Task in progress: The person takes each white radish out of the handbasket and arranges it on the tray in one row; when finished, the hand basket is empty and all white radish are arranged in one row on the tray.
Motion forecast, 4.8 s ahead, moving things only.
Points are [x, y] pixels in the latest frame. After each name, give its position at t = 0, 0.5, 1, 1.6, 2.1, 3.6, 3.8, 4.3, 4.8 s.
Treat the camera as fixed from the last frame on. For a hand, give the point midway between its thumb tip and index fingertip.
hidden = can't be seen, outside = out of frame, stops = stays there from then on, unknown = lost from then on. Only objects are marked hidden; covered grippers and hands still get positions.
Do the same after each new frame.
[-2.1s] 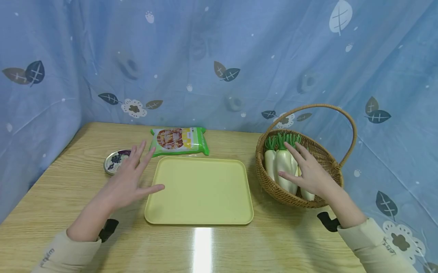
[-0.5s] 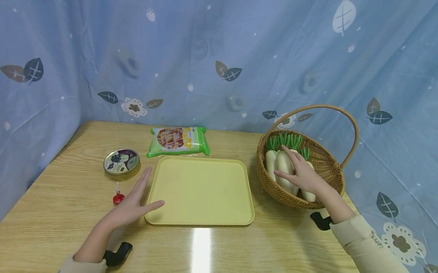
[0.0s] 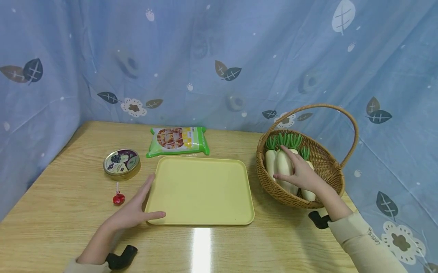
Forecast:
white radish with green top: [286, 171] [286, 171] [287, 170] [294, 165] [297, 164] [288, 174] [283, 180] [266, 189] [249, 191]
left hand: [158, 193] [163, 202] [165, 204] [166, 201] stops
right hand: [280, 161] [281, 163] [283, 160] [294, 150] [298, 148] [288, 157] [282, 163] [264, 172] [245, 175]

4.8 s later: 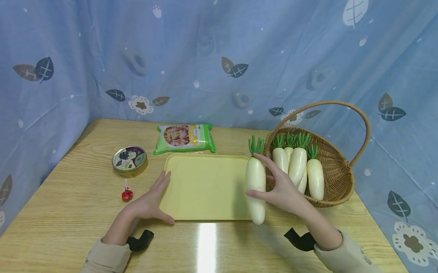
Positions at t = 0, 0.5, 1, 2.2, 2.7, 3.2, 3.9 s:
white radish with green top: [256, 189] [244, 188] [236, 188] [209, 190] [197, 191] [189, 190] [180, 191]
right hand: [252, 173] [241, 173] [233, 173] [204, 176] [193, 177] [185, 177] [175, 178]

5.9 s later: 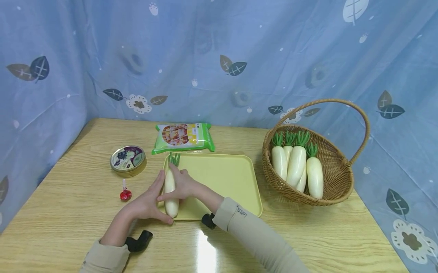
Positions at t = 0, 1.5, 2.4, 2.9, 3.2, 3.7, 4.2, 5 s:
right hand: [164, 180] [177, 178] [191, 174] [208, 170] [217, 169] [232, 170] [255, 171] [287, 159]

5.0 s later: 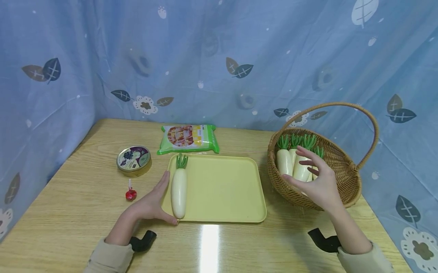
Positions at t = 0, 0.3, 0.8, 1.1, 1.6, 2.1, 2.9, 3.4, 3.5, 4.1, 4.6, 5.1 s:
white radish with green top: [321, 181] [321, 181] [321, 181] [321, 181] [321, 181] [321, 181] [321, 181] [320, 182] [321, 182] [321, 181] [324, 180] [327, 175]
right hand: [293, 162] [302, 160] [314, 160] [320, 159] [323, 162] [322, 164] [320, 169] [320, 173] [320, 173] [320, 172] [324, 170] [327, 163]

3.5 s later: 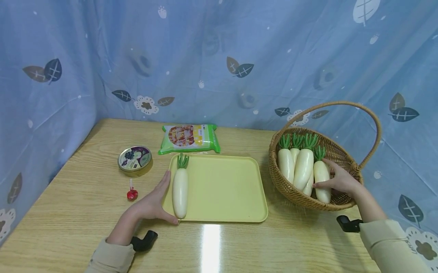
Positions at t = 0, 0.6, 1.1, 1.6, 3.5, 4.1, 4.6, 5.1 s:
white radish with green top: [322, 181] [323, 181] [326, 180] [329, 174] [305, 184] [294, 190] [278, 195] [263, 193]
right hand: [322, 172] [322, 172] [325, 169] [329, 162] [308, 169] [294, 176] [276, 181] [261, 180]

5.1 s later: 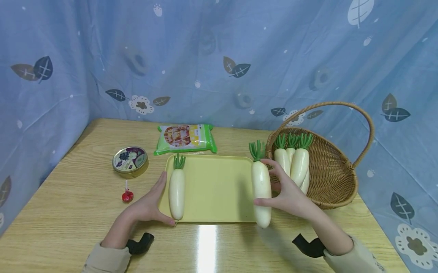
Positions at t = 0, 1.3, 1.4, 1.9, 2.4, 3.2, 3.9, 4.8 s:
white radish with green top: [261, 193] [229, 194] [226, 194] [216, 195] [206, 196] [195, 194] stops
right hand: [259, 181] [226, 183] [223, 183] [212, 185] [203, 185] [191, 183] [186, 184] [186, 185]

